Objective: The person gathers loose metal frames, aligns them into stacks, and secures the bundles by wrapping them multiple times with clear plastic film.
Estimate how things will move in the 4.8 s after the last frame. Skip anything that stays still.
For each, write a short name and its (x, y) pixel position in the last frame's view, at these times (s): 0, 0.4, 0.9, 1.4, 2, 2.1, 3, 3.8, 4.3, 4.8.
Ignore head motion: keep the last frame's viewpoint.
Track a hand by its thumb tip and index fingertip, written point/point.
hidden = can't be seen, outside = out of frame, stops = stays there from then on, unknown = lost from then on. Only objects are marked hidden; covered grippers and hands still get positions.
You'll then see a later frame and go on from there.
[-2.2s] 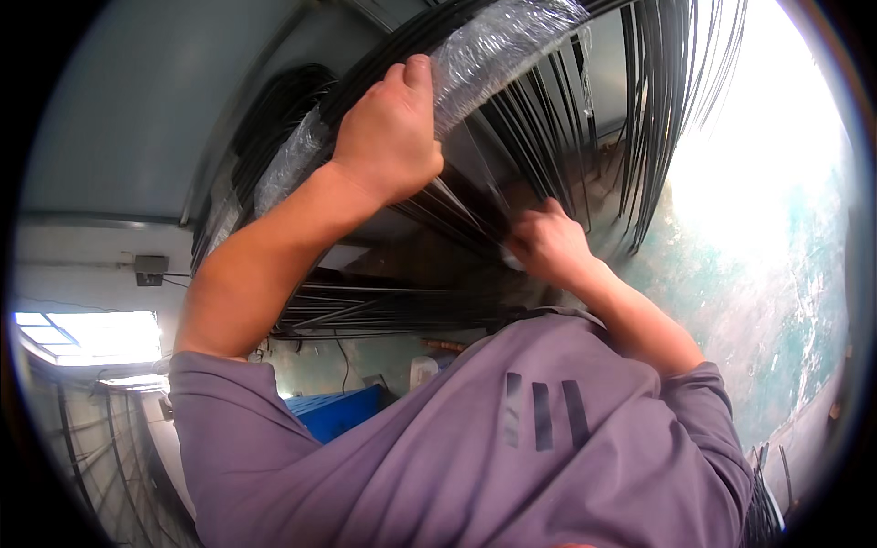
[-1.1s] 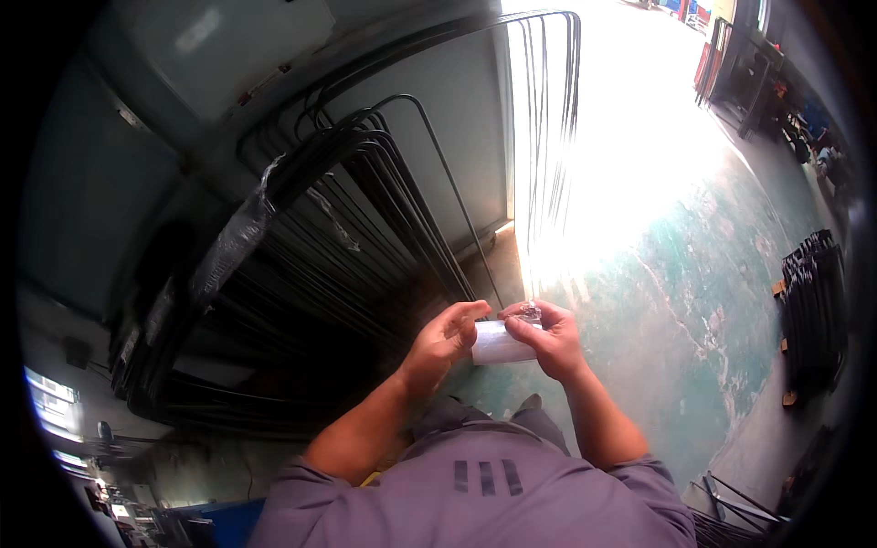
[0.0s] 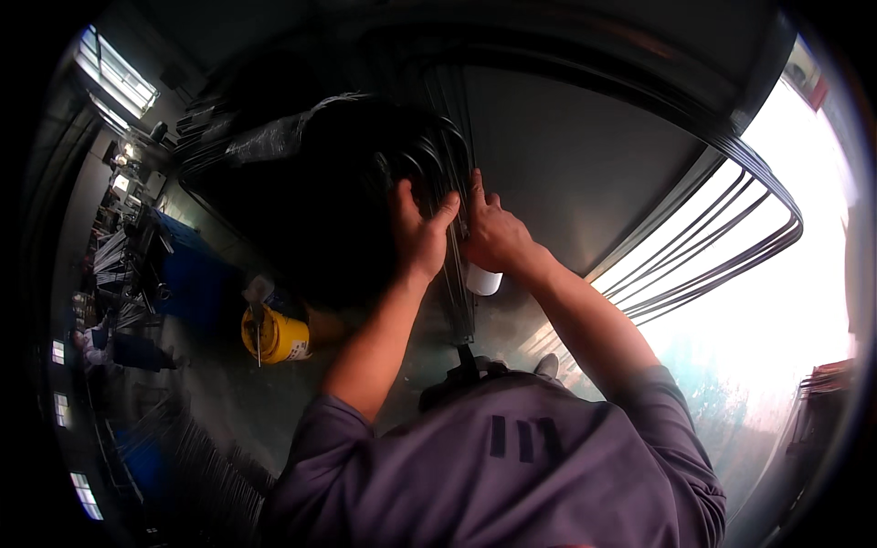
roll of clear plastic film: (482, 278) (518, 267) (484, 240) (235, 79) (215, 100) (215, 102) (199, 111) stops
bundle of black U-shaped metal frames: (644, 96) (644, 96) (644, 96) (644, 96) (644, 96) (644, 96) (644, 96) (681, 116) (717, 119) (751, 190)
left hand: (451, 196)/(425, 172) (514, 257)/(498, 236) (442, 248)/(425, 216) (330, 302)/(333, 301) (306, 313)/(308, 315) (307, 311)/(309, 313) (374, 323)/(384, 304) (560, 59)/(583, 56) (749, 164)/(752, 143) (781, 209)/(788, 211)
right hand: (470, 242)/(483, 173) (525, 233)/(528, 208) (514, 258)/(495, 181) (230, 77)/(230, 40) (208, 102)/(210, 79) (210, 107)/(211, 85) (291, 84)/(281, 58) (803, 232)/(775, 197) (746, 229)/(764, 174) (775, 287)/(782, 277)

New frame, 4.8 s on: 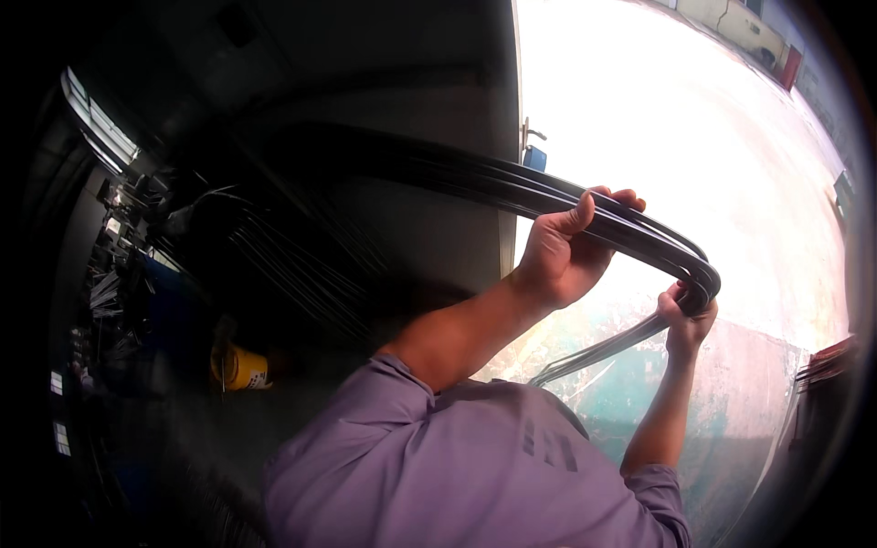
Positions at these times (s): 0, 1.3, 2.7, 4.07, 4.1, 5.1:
bundle of black U-shaped metal frames: (500, 185) (455, 183) (199, 293) (183, 356) stops
left hand: (584, 191)/(610, 190) (133, 434)/(120, 439) (166, 303)/(163, 288) (165, 376)/(164, 340) (165, 377)/(164, 340) (167, 385)/(163, 355)
right hand: (665, 295)/(677, 280) (835, 367)/(829, 376) (243, 290)/(248, 264) (168, 332)/(182, 335) (167, 333)/(181, 336) (173, 354)/(183, 340)

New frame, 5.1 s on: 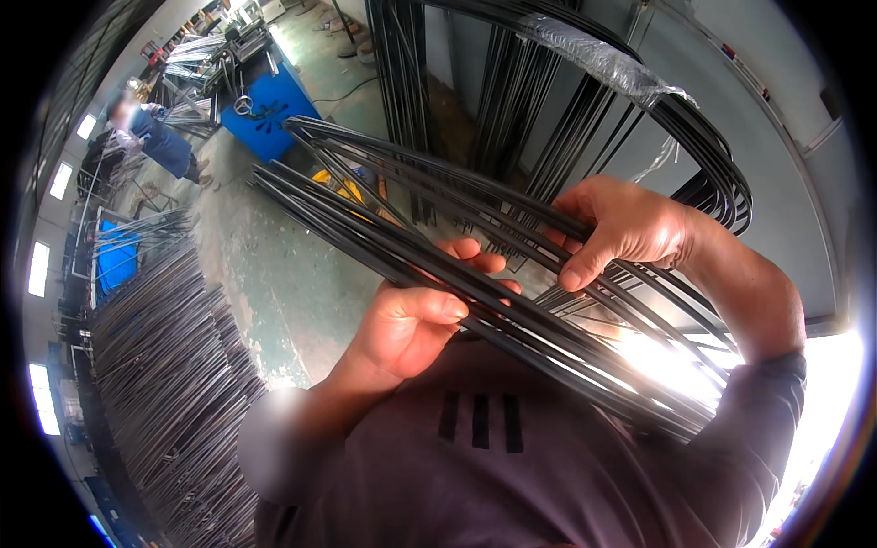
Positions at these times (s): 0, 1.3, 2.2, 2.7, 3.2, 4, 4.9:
bundle of black U-shaped metal frames: (500, 267) (486, 253) (491, 262) (505, 262) (577, 175) (557, 85) (551, 100)
left hand: (447, 314)/(473, 243) (459, 275)/(489, 226) (457, 269)/(472, 238) (446, 230)/(473, 192) (522, 116)/(524, 112) outside outside
right hand: (563, 288)/(554, 251) (547, 326)/(540, 277) (542, 338)/(542, 289) (560, 359)/(546, 301) (644, 248)/(630, 183) (654, 160)/(643, 119) (606, 170)/(628, 116)

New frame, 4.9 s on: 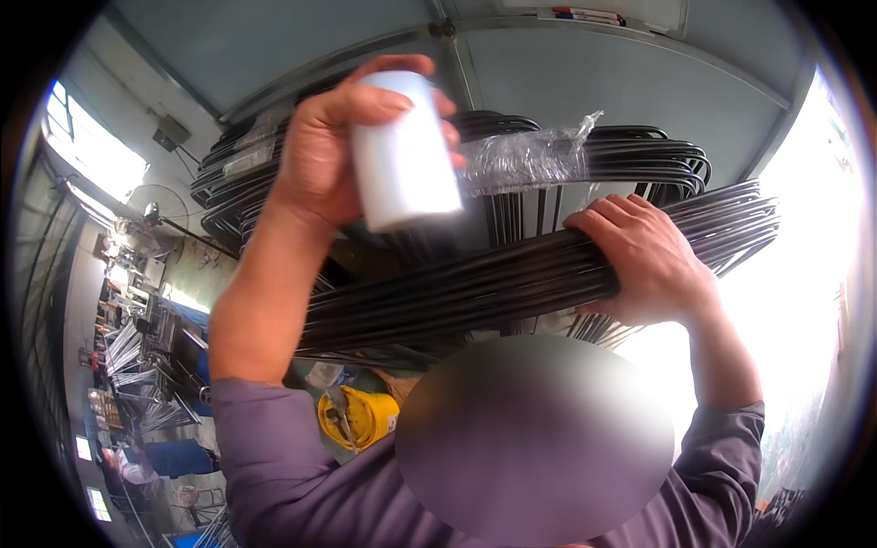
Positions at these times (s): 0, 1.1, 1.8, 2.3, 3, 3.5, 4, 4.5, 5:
roll of clear plastic film: (404, 151) (539, 205) (549, 247) (562, 228) (557, 229) (516, 251) (524, 243) (512, 218) (466, 161)
bundle of black U-shaped metal frames: (507, 284) (570, 305) (570, 305) (570, 305) (570, 305) (570, 305) (570, 305) (570, 305) (554, 282)
left hand: (392, 108)/(434, 69) (533, 154)/(590, 158) (527, 259)/(590, 161) (534, 244)/(583, 175) (544, 246)/(595, 149) (508, 261)/(563, 201) (522, 268)/(577, 185) (507, 252)/(552, 159) (439, 172)/(501, 73)
right hand: (596, 291)/(577, 222) (570, 260)/(581, 171) (608, 240)/(595, 214) (599, 262)/(606, 209) (644, 138)/(626, 156) (591, 233)/(592, 201) (584, 216)/(586, 204) (617, 157)/(615, 143) (605, 212)/(603, 179)

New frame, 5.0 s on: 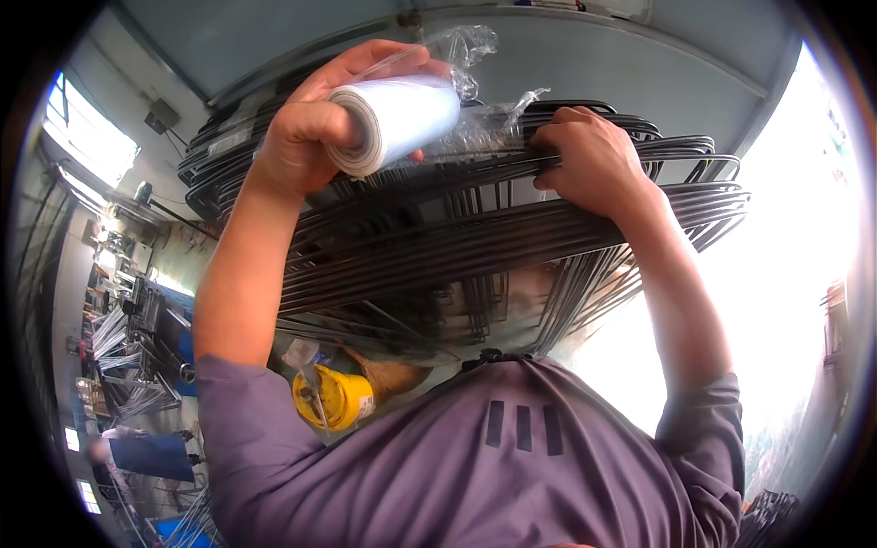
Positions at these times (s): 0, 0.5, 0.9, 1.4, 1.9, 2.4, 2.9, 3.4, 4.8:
roll of clear plastic film: (393, 123) (465, 192) (506, 263) (499, 265) (508, 286) (532, 295) (549, 341) (565, 388) (586, 407)
bundle of black U-shaped metal frames: (486, 240) (514, 335) (514, 335) (514, 335) (514, 335) (514, 335) (569, 329) (568, 336) (566, 329)
left hand: (346, 123)/(421, 47) (431, 209)/(512, 136) (477, 293)/(566, 221) (487, 224)/(549, 238) (504, 234)/(557, 263) (529, 290)/(567, 285) (548, 269)/(579, 310) (557, 279)/(575, 318) (566, 373)/(586, 335)
right hand: (548, 181)/(548, 149) (542, 240)/(579, 124) (577, 260)/(578, 243) (574, 269)/(573, 262) (571, 307)/(580, 293) (581, 411)/(581, 408) (560, 373)/(588, 369) (567, 413)/(585, 345) (627, 419)/(603, 382)

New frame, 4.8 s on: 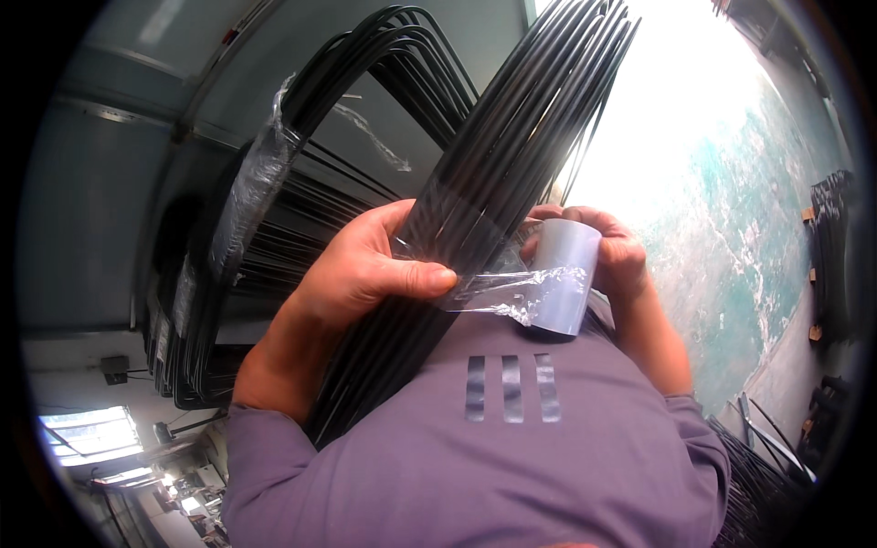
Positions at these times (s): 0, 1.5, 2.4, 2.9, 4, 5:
roll of clear plastic film: (562, 277) (413, 170) (418, 151) (398, 187) (390, 228) (523, 263)
bundle of black U-shaped metal frames: (459, 233) (487, 233) stops
left hand: (471, 277)/(479, 221) (397, 174)/(403, 171) (327, 129)/(405, 129) (398, 196)/(399, 189) (351, 189)/(412, 183) (429, 251)/(477, 237)
right hand: (611, 251)/(558, 239) (467, 45)/outside (516, 179)/(432, 84) (566, 70)/(567, 67) (469, 225)/(424, 130) (484, 276)/(491, 239)

